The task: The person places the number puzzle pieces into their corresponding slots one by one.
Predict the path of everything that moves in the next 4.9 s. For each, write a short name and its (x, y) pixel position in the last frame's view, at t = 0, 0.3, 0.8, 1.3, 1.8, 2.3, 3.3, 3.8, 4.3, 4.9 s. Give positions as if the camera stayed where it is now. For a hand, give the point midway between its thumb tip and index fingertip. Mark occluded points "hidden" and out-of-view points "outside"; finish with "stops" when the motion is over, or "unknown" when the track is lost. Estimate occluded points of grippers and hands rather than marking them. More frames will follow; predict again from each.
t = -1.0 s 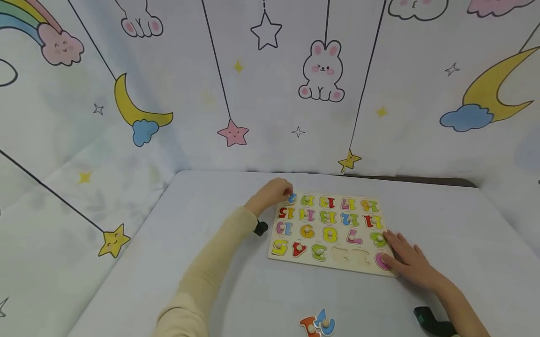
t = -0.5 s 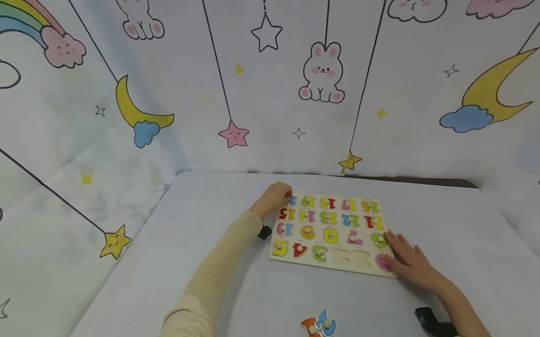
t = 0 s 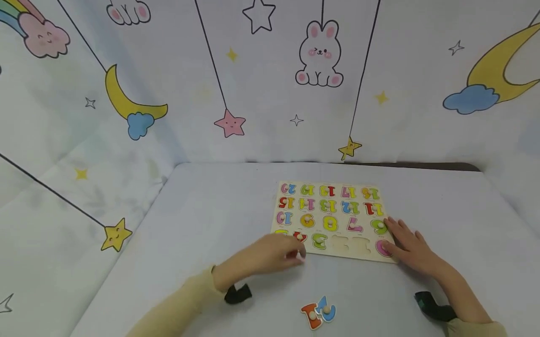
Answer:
red number 1 puzzle piece: (312, 315) (312, 315) (316, 321) (362, 242) (365, 247) (363, 246) stops
blue number 2 puzzle piece: (326, 310) (326, 310) (326, 310) (326, 310) (326, 310) (326, 310) (331, 308) (334, 307) (342, 240) hidden
left hand: (305, 256) (317, 308) (318, 319) (364, 247) (371, 251) (366, 247) (329, 313) (334, 307) (343, 243) unknown

